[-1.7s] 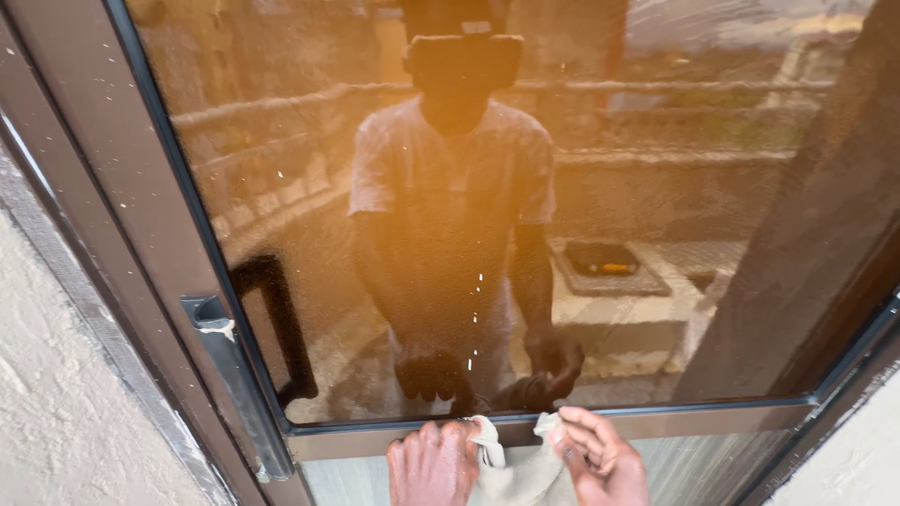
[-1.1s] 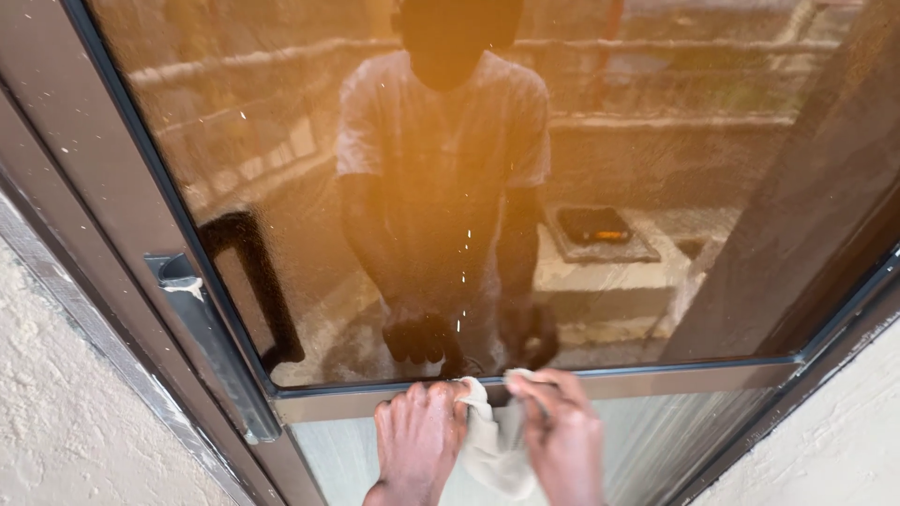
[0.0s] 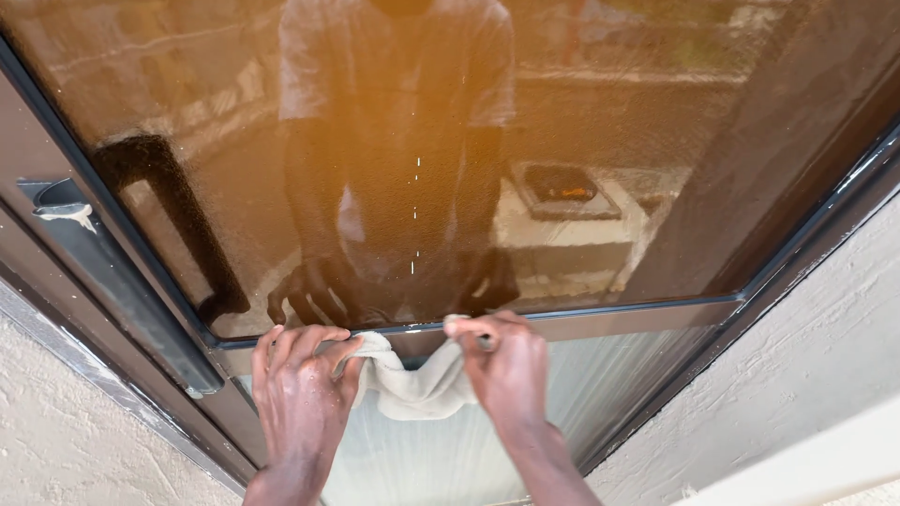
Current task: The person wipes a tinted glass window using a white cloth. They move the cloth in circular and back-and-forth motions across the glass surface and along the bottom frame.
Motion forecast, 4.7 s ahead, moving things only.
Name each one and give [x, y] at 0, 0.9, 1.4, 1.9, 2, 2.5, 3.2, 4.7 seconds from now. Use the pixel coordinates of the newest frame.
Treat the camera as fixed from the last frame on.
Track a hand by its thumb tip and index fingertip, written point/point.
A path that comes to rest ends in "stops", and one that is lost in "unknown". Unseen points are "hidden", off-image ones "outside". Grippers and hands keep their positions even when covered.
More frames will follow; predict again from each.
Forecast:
white cloth: [416, 388] [389, 392] [427, 373] [381, 386] [387, 385] [414, 389] [437, 378] [308, 383]
left hand: [359, 355]/[361, 343] [350, 349]/[355, 341] [354, 343]/[355, 347] [357, 347]/[360, 345] [356, 347]/[360, 347] [356, 354]/[360, 352] [357, 357]/[370, 354] [204, 355]/[149, 324]
right hand: [461, 332]/[447, 326] [429, 336]/[414, 322] [488, 325]/[478, 314] [396, 338]/[383, 329] [415, 336]/[399, 326] [450, 331]/[434, 325] [493, 330]/[483, 324] [399, 346]/[382, 342]

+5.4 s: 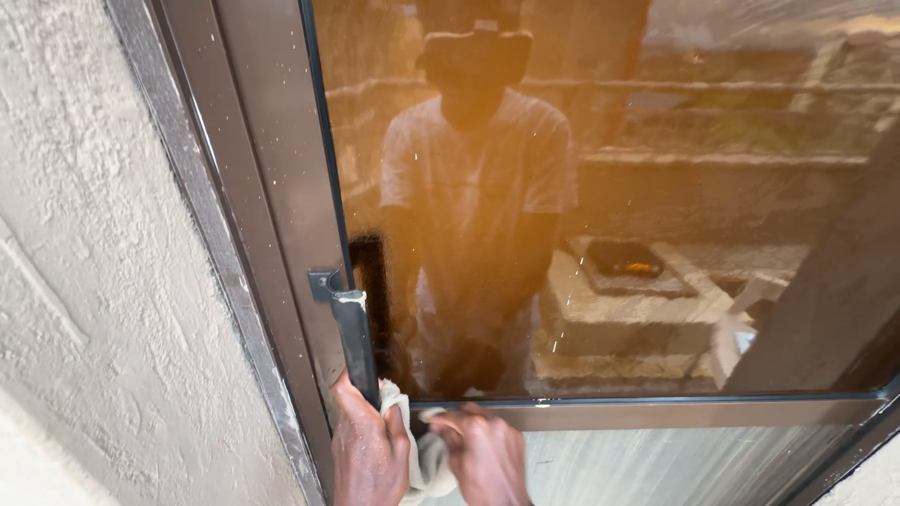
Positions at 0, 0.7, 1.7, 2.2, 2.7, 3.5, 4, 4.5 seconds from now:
white cloth: [425, 464] [451, 461] [471, 452] [493, 439] [601, 436] [565, 462] [654, 461] [645, 463]
left hand: [389, 409]/[344, 355] [395, 401]/[359, 360] [402, 419]/[367, 371] unknown
right hand: [443, 426]/[429, 419] [492, 423]/[472, 409] [537, 424]/[523, 408] [598, 431]/[573, 418] [697, 437]/[677, 415] [605, 434]/[599, 417] [747, 422]/[748, 407] [715, 413]/[711, 404]

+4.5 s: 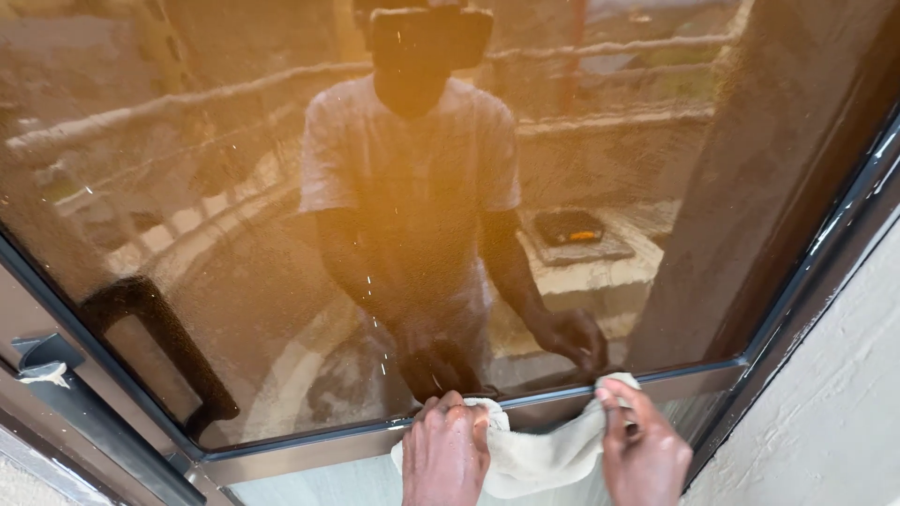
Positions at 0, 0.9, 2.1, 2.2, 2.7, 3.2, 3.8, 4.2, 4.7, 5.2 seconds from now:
white cloth: [541, 453] [555, 445] [513, 448] [513, 447] [579, 427] [560, 433] [503, 444] [551, 446] [621, 422] [635, 420]
left hand: [477, 429]/[480, 430] [476, 432]/[484, 423] [485, 424]/[491, 429] [487, 419]/[491, 427] [478, 418]/[483, 427] [485, 418]/[482, 426] [485, 418]/[481, 441] [490, 423]/[488, 428] [530, 410]/[529, 415] [532, 425]/[554, 419]
right hand: [606, 392]/[605, 382] [620, 385]/[625, 375] [541, 414]/[521, 401] [526, 413]/[513, 407] [671, 386]/[670, 363] [636, 396]/[631, 379] [515, 431]/[504, 425] [628, 402]/[615, 396] [729, 386]/[718, 378] [750, 392]/[736, 370]

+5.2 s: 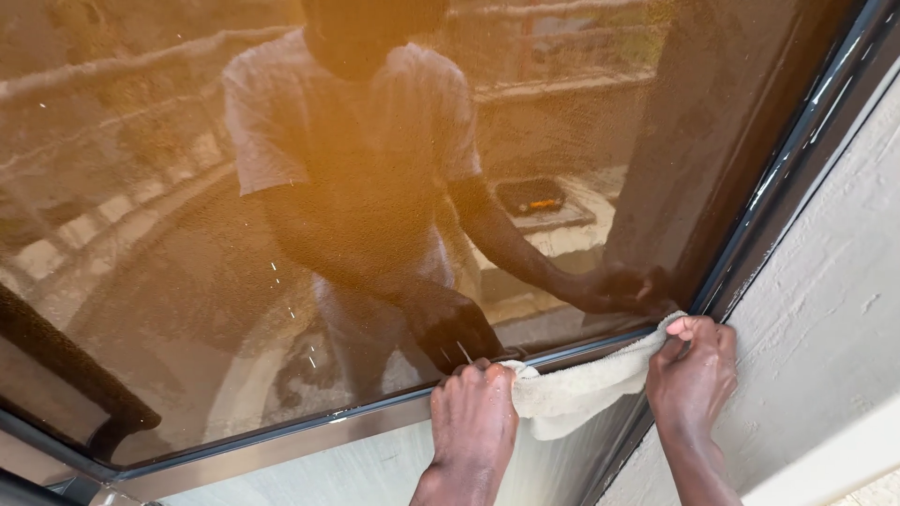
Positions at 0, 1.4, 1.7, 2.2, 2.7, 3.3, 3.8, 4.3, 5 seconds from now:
white cloth: [581, 387] [589, 391] [553, 408] [512, 408] [501, 421] [378, 442] [381, 441] [307, 463] [312, 457]
left hand: [483, 400]/[505, 392] [505, 382]/[503, 389] [512, 374]/[503, 381] [470, 394]/[483, 401] [411, 408]/[419, 405] [342, 430]/[356, 443] [272, 441]/[296, 430] [272, 443]/[289, 419] [259, 439]/[280, 414]
right hand: [686, 350]/[673, 331] [683, 349]/[671, 339] [609, 382]/[592, 377] [546, 402]/[537, 404] [591, 388]/[575, 384] [420, 442]/[401, 443] [467, 386]/[477, 420] [356, 444]/[327, 460] [370, 435]/[345, 443]

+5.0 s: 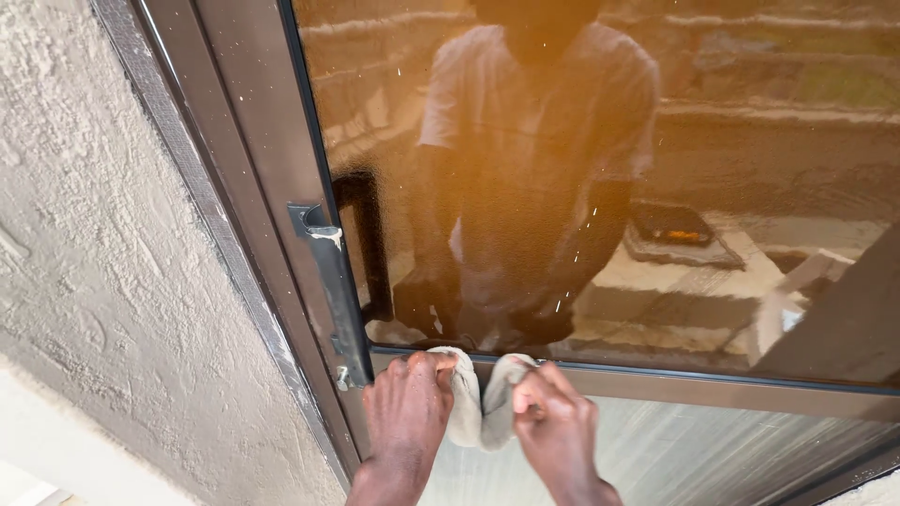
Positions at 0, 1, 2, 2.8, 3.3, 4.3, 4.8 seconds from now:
white cloth: [481, 415] [494, 417] [465, 411] [481, 430] [478, 422] [366, 397] [375, 417]
left hand: [433, 383]/[451, 368] [430, 390]/[456, 370] [432, 372]/[442, 368] [435, 377]/[437, 371] [439, 379]/[448, 373] [370, 380]/[356, 370] [366, 386]/[351, 376]
right hand: [540, 414]/[523, 412] [561, 413]/[545, 412] [512, 410]/[492, 418] [548, 416]/[528, 424] [540, 411]/[519, 419] [415, 381]/[398, 382] [415, 380]/[404, 382]

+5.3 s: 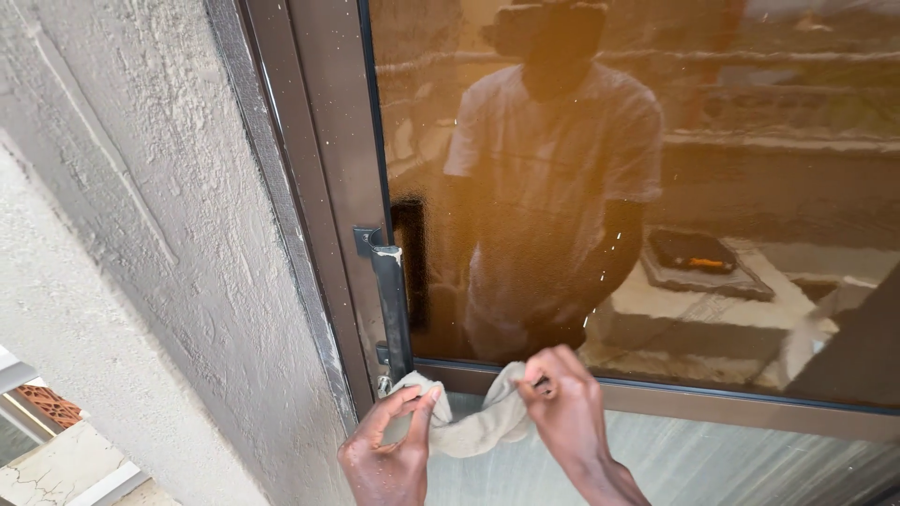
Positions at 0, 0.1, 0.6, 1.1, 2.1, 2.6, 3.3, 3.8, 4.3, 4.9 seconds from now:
white cloth: [471, 424] [474, 425] [439, 417] [489, 406] [529, 411] [555, 430] [566, 428] [525, 421] [604, 441] [684, 456]
left hand: [435, 391]/[420, 389] [432, 390]/[417, 389] [424, 382]/[416, 380] [470, 387]/[465, 378] [498, 377]/[493, 380] [499, 381]/[508, 386] [495, 386]/[509, 395] [499, 391]/[509, 391] [533, 389]/[542, 397] [571, 418]/[600, 421]
right hand: [518, 381]/[529, 386] [520, 370]/[528, 377] [468, 385]/[443, 385] [536, 400]/[520, 397] [589, 412]/[577, 411] [622, 401]/[615, 416] [641, 399]/[654, 418] [544, 396]/[554, 406] [678, 416]/[681, 408] [797, 434]/[783, 415]

